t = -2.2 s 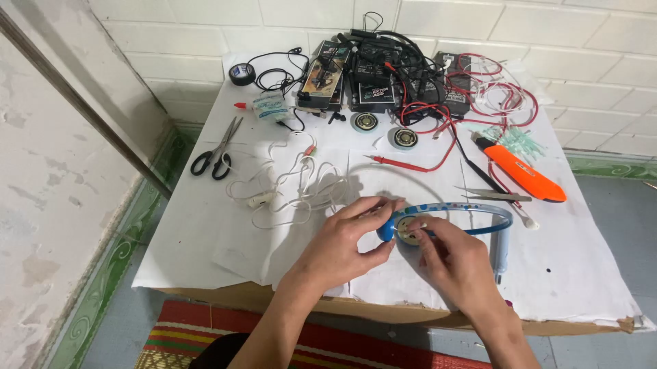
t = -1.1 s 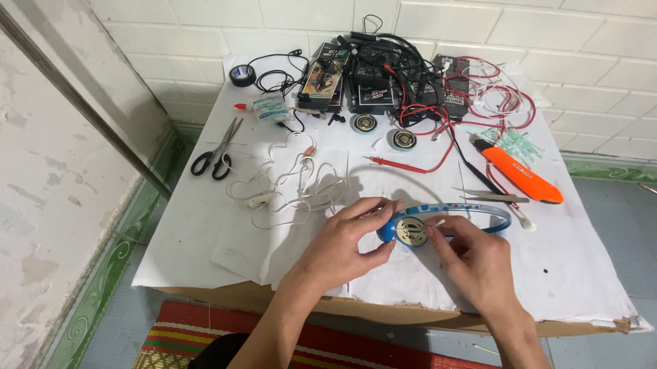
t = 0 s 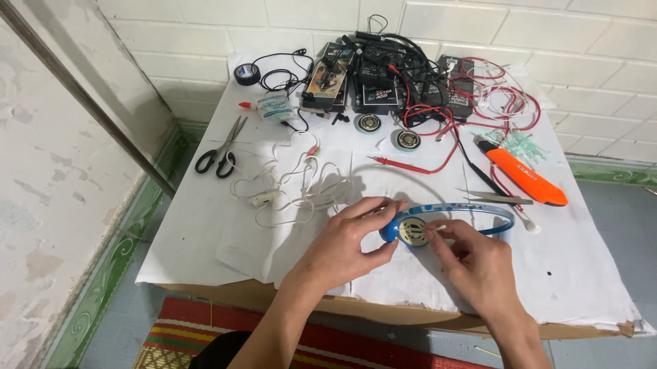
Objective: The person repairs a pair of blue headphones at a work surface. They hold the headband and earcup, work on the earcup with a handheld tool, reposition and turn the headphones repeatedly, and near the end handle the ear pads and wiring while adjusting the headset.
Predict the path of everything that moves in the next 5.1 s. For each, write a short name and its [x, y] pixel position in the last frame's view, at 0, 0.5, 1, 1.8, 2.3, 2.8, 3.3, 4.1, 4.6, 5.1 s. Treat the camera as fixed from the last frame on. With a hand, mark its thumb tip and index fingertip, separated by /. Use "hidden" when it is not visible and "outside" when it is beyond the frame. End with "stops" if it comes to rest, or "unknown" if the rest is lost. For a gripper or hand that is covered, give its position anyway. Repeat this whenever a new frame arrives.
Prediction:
cotton swab: [429, 230] [428, 230] [434, 223] [449, 222] [437, 228] [433, 227] [420, 232] hidden hidden hidden
left hand: [390, 245]/[406, 206] [391, 244]/[405, 205] [389, 244]/[406, 205] [390, 244]/[406, 206] [388, 246]/[406, 206] [391, 247]/[405, 208] [394, 250]/[409, 209] [400, 247]/[400, 197] [406, 252]/[412, 206] [402, 253]/[407, 206]
right hand: [431, 240]/[431, 231] [431, 236]/[437, 235] [435, 230]/[439, 222] [448, 228]/[447, 222] [435, 235]/[435, 230] [435, 234]/[433, 221] [423, 239]/[421, 231] [530, 352]/[536, 330] unknown

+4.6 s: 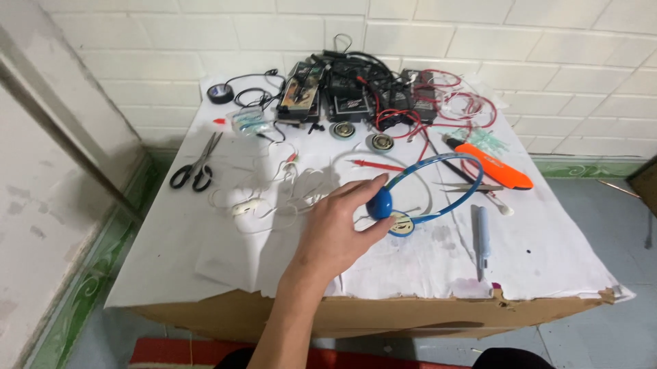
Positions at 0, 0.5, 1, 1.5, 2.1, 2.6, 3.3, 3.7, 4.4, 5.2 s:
blue headphones: [425, 192] [421, 196] [424, 200] [419, 200] [419, 206] stops
cotton swab: hidden hidden hidden [412, 223] [415, 226] [399, 221] [394, 221] [398, 219] [394, 218] [400, 216]
left hand: [390, 225]/[391, 177] [386, 227]/[385, 178] [386, 230]/[387, 190] [378, 235]/[381, 190] [370, 236]/[373, 198] stops

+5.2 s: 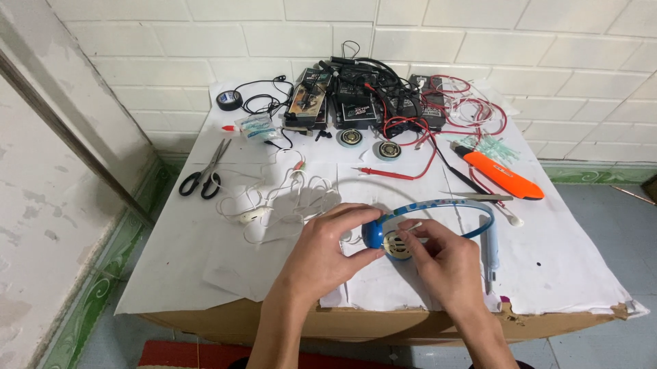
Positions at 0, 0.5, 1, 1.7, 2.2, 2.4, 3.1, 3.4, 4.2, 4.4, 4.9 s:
right hand: [406, 238]/[404, 227] [405, 245]/[405, 234] [407, 239]/[416, 244] [411, 240]/[409, 232] [410, 244]/[416, 223] [418, 241]/[420, 231] [419, 238]/[418, 231] [412, 236]/[410, 232] [418, 242]/[417, 230] stops

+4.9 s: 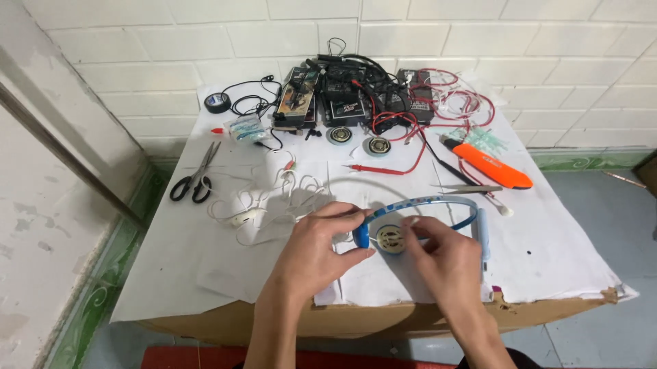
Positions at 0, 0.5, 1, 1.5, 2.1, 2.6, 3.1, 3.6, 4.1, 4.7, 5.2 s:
cotton swab: [404, 225] [392, 229] [402, 225] [416, 223] [419, 224] [401, 226] [395, 228] [416, 224] [399, 225] [413, 225] [407, 225]
right hand: [408, 236]/[408, 223] [401, 237]/[400, 225] [406, 233]/[404, 224] [416, 232]/[414, 219] [418, 230]/[418, 221] [406, 235]/[405, 221] [400, 235]/[399, 223] [415, 232]/[413, 220] [405, 233]/[403, 223] [413, 225]/[416, 236] [408, 227]/[409, 235]

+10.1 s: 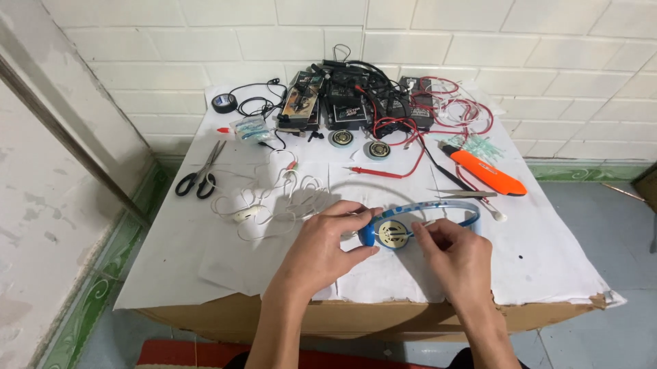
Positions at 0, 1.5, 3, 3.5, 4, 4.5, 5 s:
cotton swab: [417, 227] [417, 225] [399, 224] [407, 222] [400, 229] [419, 227] [427, 224]
right hand: [417, 230]/[420, 239] [416, 227]/[419, 230] [398, 226]/[401, 229] [405, 225]/[408, 231] [400, 232]/[402, 237] [420, 228]/[422, 237] [426, 227]/[426, 237]

